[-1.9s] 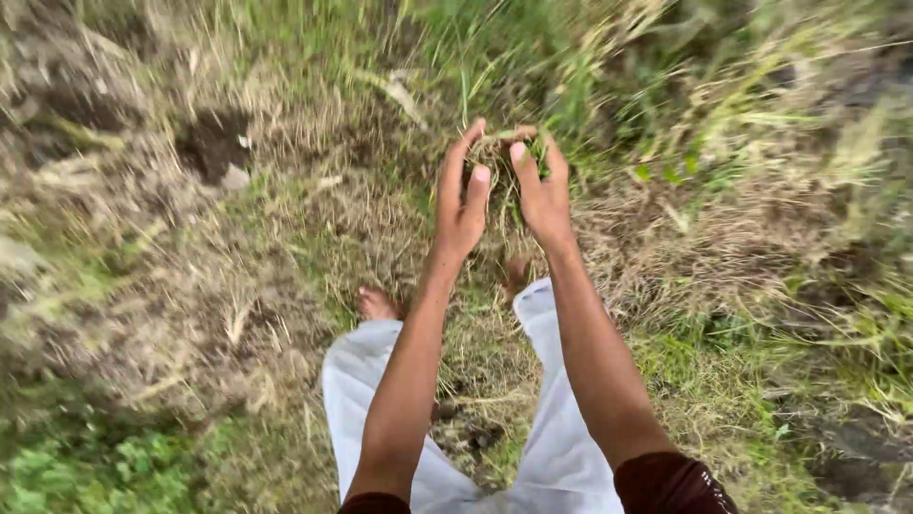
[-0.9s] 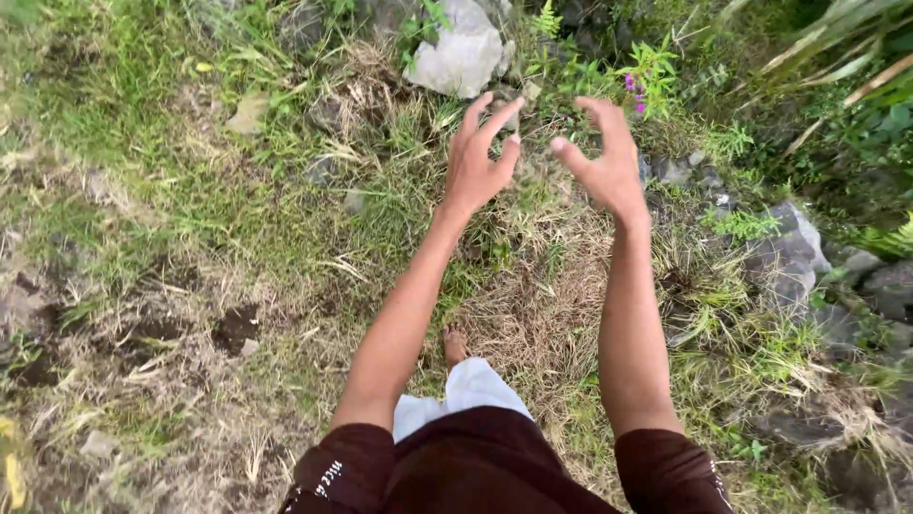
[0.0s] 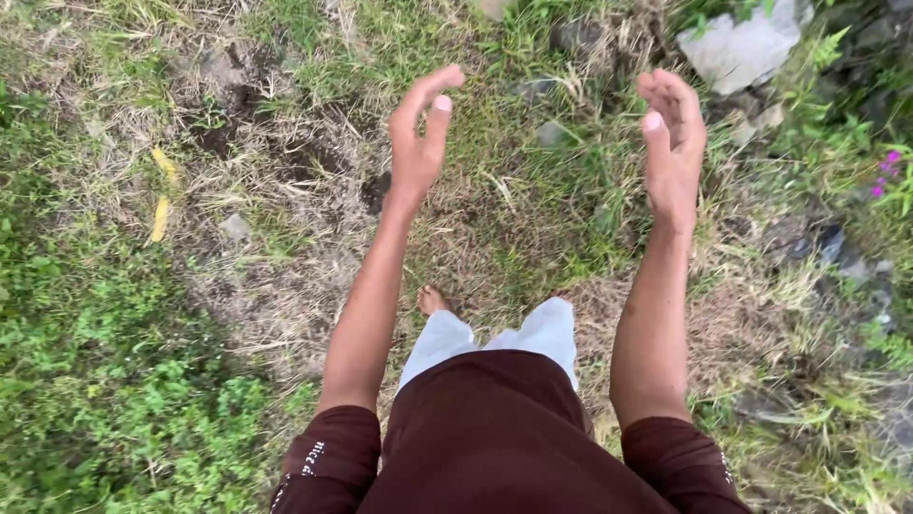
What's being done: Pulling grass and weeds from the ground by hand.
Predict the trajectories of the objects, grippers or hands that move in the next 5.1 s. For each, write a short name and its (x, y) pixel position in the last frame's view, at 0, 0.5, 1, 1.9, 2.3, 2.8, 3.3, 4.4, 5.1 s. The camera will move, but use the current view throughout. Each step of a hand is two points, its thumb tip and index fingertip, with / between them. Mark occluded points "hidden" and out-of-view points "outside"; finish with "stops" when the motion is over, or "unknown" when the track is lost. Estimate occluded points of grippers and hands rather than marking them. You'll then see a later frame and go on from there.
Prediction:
bunch of thin green grass and straw: hidden hidden hidden hidden (257, 237) (257, 237) (257, 237) (298, 230) (318, 230)
left hand: (446, 100)/(459, 76) (236, 66)/(241, 33) (110, 45)/(109, 10) outside outside (18, 258)/(29, 238) (114, 283)/(131, 270) (263, 262)/(267, 252) (289, 256)/(285, 246)
right hand: (648, 114)/(658, 75) (513, 47)/(511, 9) outside outside (84, 26)/(72, 8) (158, 155)/(153, 135) (189, 241)/(187, 219) (290, 241)/(290, 239) (311, 244)/(312, 245)

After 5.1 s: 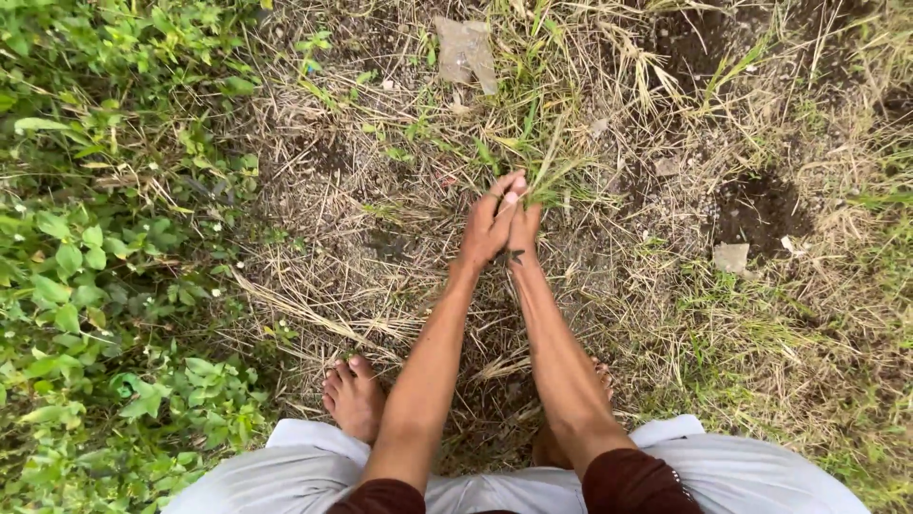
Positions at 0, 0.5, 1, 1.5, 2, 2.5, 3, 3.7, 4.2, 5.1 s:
bunch of thin green grass and straw: (539, 174) (573, 171) (606, 179) (531, 160) (509, 111) (516, 111) (550, 119) (590, 134) (576, 134) (579, 144)
left hand: (515, 192)/(517, 165) (538, 179)/(559, 160) (516, 189)/(541, 158) (477, 158)/(492, 144) (475, 146)/(475, 121) (461, 148)/(462, 121) (453, 150)/(462, 126) (459, 185)/(465, 170) (448, 238)/(436, 234) (469, 201)/(478, 186)
right hand: (516, 188)/(510, 190) (556, 171)/(552, 168) (596, 159)/(585, 195) (516, 163)/(504, 174) (494, 116)/(496, 113) (507, 108)/(495, 125) (540, 111)/(528, 138) (582, 123)/(574, 136) (567, 124)/(560, 139) (566, 139)/(555, 164)

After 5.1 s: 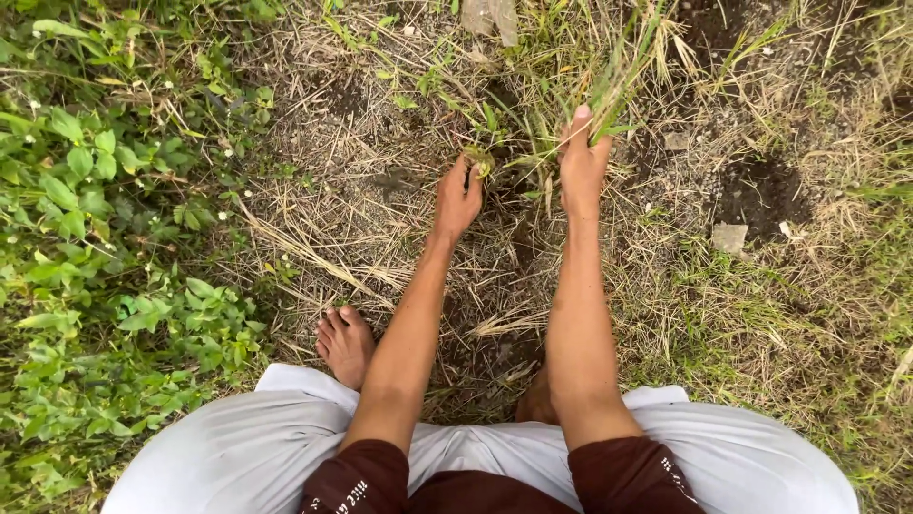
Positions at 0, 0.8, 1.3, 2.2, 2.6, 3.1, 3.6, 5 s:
bunch of thin green grass and straw: (596, 117) (506, 134) (535, 150) (623, 112) (769, 54) hidden hidden hidden
left hand: (477, 168)/(487, 154) (483, 146)/(488, 133) (521, 165)/(526, 134) (602, 119)/(603, 80) (730, 82)/(722, 34) unknown
right hand: (584, 109)/(570, 135) (492, 137)/(478, 123) (513, 163)/(505, 178) (605, 97)/(571, 112) (743, 46)/(704, 49) unknown

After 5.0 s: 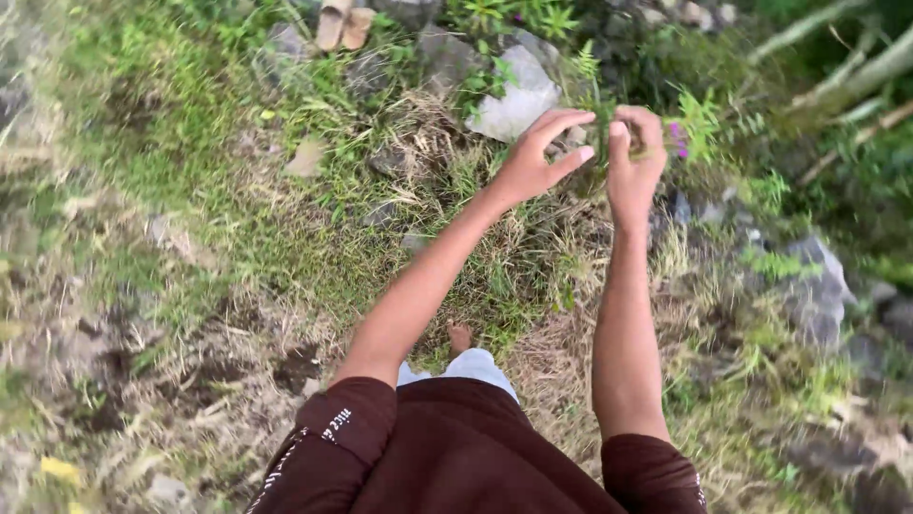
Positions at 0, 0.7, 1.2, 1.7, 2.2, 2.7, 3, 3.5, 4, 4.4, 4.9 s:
left hand: (590, 153)/(591, 114) (310, 208)/(287, 178) outside outside outside outside outside outside outside outside (0, 358)/(3, 356)
right hand: (617, 123)/(618, 112) (336, 160)/(319, 148) (15, 330)/(4, 316) outside outside outside outside outside outside (21, 331)/(32, 331) (2, 323)/(3, 316)

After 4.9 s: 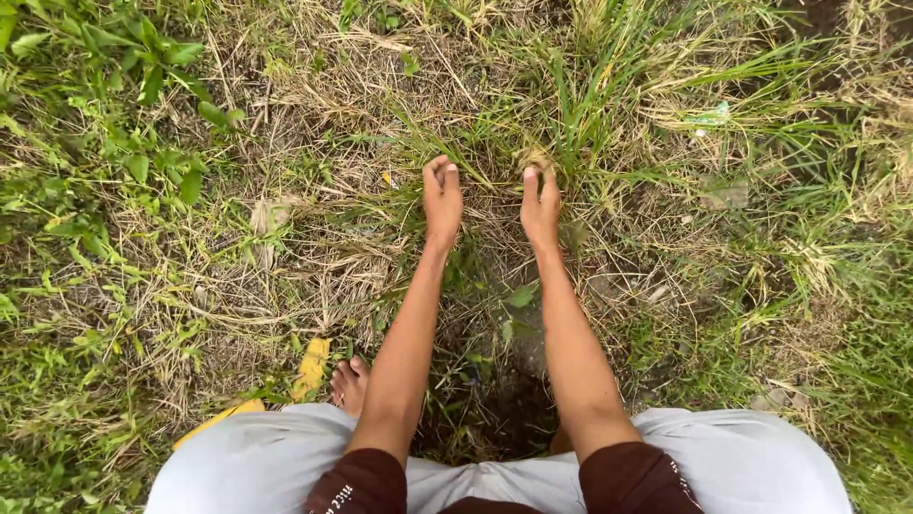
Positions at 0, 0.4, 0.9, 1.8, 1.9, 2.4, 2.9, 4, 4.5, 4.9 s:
bunch of long green grass blades: (539, 157) (528, 170) (514, 156) (535, 165) (559, 153) (579, 151) (562, 152) (554, 157) (591, 154) (586, 141)
small tuft of green grass: hidden hidden hidden hidden (409, 164) (436, 155) (449, 159) (452, 173) (488, 136) (514, 118)
left hand: (452, 166)/(451, 158) (478, 170)/(480, 159) (493, 177)/(492, 162) (418, 190)/(422, 178) (411, 189)/(402, 170) (443, 159)/(431, 138) (457, 169)/(465, 179) (457, 185)/(464, 202) (502, 147)/(496, 143) (519, 132)/(510, 104)
right hand: (529, 170)/(534, 156) (520, 164)/(505, 178) (509, 167)/(490, 177) (542, 182)/(528, 212) (566, 168)/(552, 194) (579, 176)/(552, 198) (562, 172)/(534, 197) (523, 186)/(526, 187) (558, 175)/(621, 163) (554, 161)/(622, 132)

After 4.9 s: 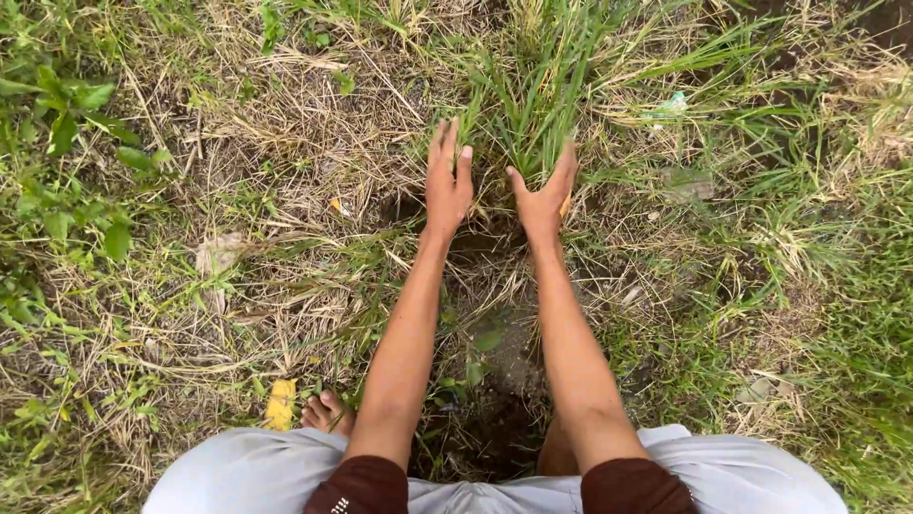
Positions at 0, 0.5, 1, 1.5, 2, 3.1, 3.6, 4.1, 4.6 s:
bunch of long green grass blades: (539, 146) (537, 145) (557, 163) (600, 198) (600, 169) (543, 69) (561, 99) (618, 144) (628, 132)
small tuft of green grass: (459, 131) (486, 150) (477, 183) (461, 189) (426, 168) (467, 72) (456, 84) (470, 79) (446, 66)
left hand: (466, 146)/(454, 118) (499, 159)/(502, 171) (487, 191)/(493, 210) (468, 201)/(475, 223) (437, 180)/(452, 194) (479, 82)/(476, 75) (467, 91)/(484, 86) (483, 88)/(501, 86) (455, 75)/(475, 75)
right hand: (509, 170)/(572, 134) (528, 163)/(515, 183) (559, 171)/(547, 184) (597, 205)/(582, 224) (564, 177)/(572, 183) (496, 117)/(547, 72) (558, 118)/(541, 145) (623, 157)/(599, 187) (643, 147)/(616, 174)

